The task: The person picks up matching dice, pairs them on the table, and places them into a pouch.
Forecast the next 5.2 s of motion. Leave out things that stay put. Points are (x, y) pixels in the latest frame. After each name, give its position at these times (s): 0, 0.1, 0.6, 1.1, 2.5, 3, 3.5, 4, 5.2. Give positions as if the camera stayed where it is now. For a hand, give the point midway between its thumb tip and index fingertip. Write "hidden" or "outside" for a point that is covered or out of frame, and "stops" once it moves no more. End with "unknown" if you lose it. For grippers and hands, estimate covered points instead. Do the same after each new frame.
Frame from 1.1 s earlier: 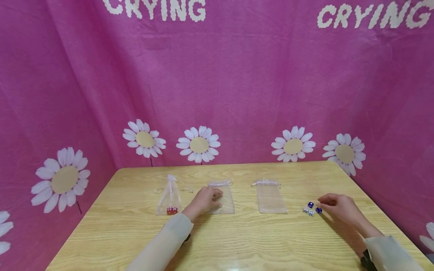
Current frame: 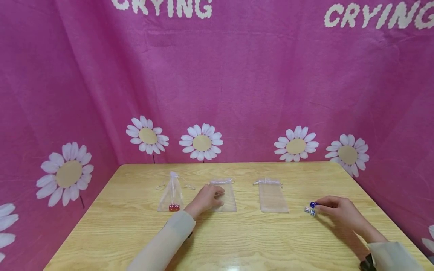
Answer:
blue die: (294, 207) (291, 206) (275, 204) (246, 215) (243, 252) stops
right hand: (313, 202) (308, 201) (275, 202) (247, 212) (244, 239) (274, 203) (310, 191) (311, 198) (308, 197)

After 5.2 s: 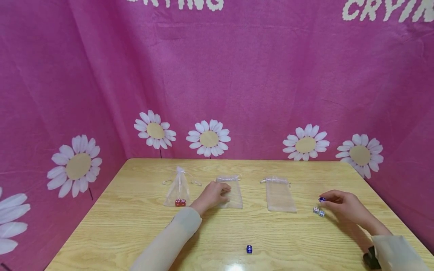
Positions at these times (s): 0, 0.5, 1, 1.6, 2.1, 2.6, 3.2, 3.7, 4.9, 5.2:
blue die: (321, 199) (296, 200) (270, 217) (260, 246) stops
sheer white drawstring pouch: (232, 193) (232, 193) (232, 193) (232, 193) (231, 194) (231, 195) (236, 195) (247, 205) (243, 211) (243, 210)
left hand: (232, 192) (232, 192) (232, 192) (232, 192) (232, 194) (231, 196) (234, 193) (243, 204) (228, 177) (233, 185)
right hand: (317, 197) (295, 196) (270, 212) (259, 243) (258, 245) (257, 234) (258, 198) (253, 197) (252, 189) (252, 190)

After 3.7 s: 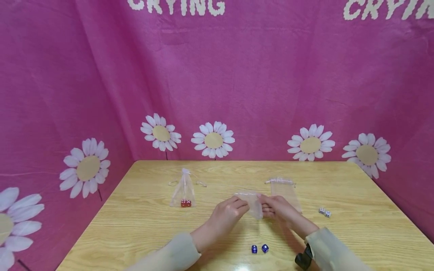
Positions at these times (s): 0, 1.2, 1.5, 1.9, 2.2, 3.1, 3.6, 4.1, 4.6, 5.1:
sheer white drawstring pouch: (252, 205) (248, 211) (247, 210) (249, 210) (247, 210) (239, 210) (238, 210) (239, 210) (239, 207) (240, 205)
left hand: (247, 204) (232, 177) (237, 185) (238, 189) (236, 191) (229, 201) (228, 203) stops
right hand: (257, 197) (256, 190) (256, 190) (256, 191) (255, 192) (254, 202) (253, 202) (249, 204) (251, 199) (267, 198)

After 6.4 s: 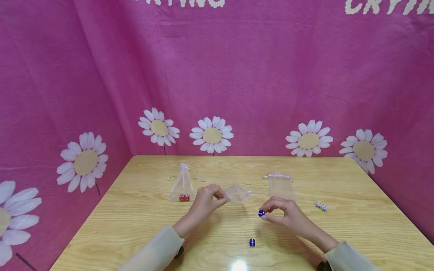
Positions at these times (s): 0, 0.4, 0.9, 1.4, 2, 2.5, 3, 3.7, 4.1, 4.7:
blue die: (252, 242) (252, 242) (252, 242) (252, 242) (252, 242) (252, 242) (256, 218) (244, 197) (236, 199) (234, 201)
blue die: (261, 213) (250, 197) (240, 202) (234, 201) (226, 200) (227, 199) (226, 198) hidden hidden (229, 201)
right hand: (261, 211) (251, 195) (248, 197) (251, 192) (258, 209) (251, 238) (255, 215) (246, 195) (247, 195) (256, 193)

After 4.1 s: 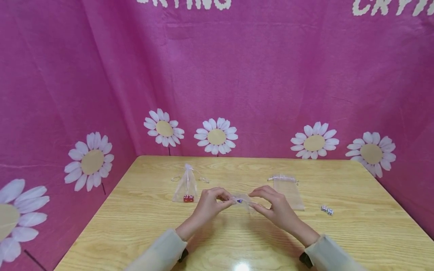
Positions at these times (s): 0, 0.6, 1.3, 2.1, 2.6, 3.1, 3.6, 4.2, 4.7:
blue die: (240, 201) (238, 203) (243, 203) (245, 207) (247, 209) (240, 204) (240, 210) stops
blue die: hidden (233, 203) (237, 204) (240, 207) (241, 209) (234, 204) (234, 210) stops
sheer white drawstring pouch: (242, 202) (245, 201) (244, 199) (243, 198) (244, 197) (236, 193) (236, 194) (242, 188) (242, 188)
left hand: (236, 197) (236, 196) (231, 193) (222, 186) (214, 182) (210, 175) (212, 171) (218, 173) (244, 174)
right hand: (251, 197) (261, 195) (263, 195) (273, 185) (278, 179) (269, 176) (266, 174) (262, 174) (264, 186)

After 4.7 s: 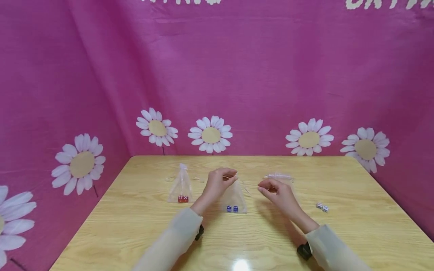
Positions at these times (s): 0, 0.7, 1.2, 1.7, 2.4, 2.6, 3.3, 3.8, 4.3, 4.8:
white die: (325, 209) (325, 209) (325, 209) (325, 209) (324, 209) (323, 208) (272, 233) (257, 258) (256, 263) (257, 264)
left hand: (239, 173) (281, 184) (285, 195) (281, 198) (278, 198) stops
right hand: (259, 185) (283, 207) (289, 213) (315, 201) (322, 208) (321, 208) (273, 230) (258, 255) (259, 259) (270, 230)

